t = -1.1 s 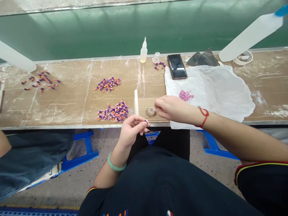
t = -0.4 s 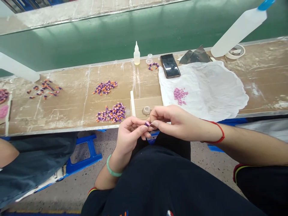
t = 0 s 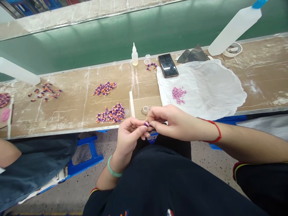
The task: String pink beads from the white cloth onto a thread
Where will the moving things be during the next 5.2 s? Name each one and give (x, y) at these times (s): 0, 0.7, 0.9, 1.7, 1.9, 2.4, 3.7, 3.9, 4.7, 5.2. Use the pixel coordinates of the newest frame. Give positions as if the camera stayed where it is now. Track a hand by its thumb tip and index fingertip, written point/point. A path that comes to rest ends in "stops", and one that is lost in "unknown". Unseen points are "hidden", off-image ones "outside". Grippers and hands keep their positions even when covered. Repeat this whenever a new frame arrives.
small purple and orange piece: hidden hidden hidden hidden hidden (111, 94) (142, 121) (145, 124) (168, 118) (167, 120)
left hand: (149, 126)/(144, 126) (150, 128)/(145, 127) (150, 126)/(144, 126) (107, 98)/(107, 98) (106, 94)/(107, 95) (114, 95)/(113, 95) (141, 119)/(142, 121) (145, 121)/(146, 124) (169, 116)/(168, 121) (165, 118)/(164, 122)
right hand: (153, 125)/(155, 128) (153, 125)/(155, 131) (152, 124)/(153, 129) (175, 99)/(174, 105) (177, 99)/(176, 105) (191, 100)/(189, 101) (179, 105)/(179, 107) (178, 105)/(177, 107) (172, 114)/(173, 120) (169, 116)/(172, 120)

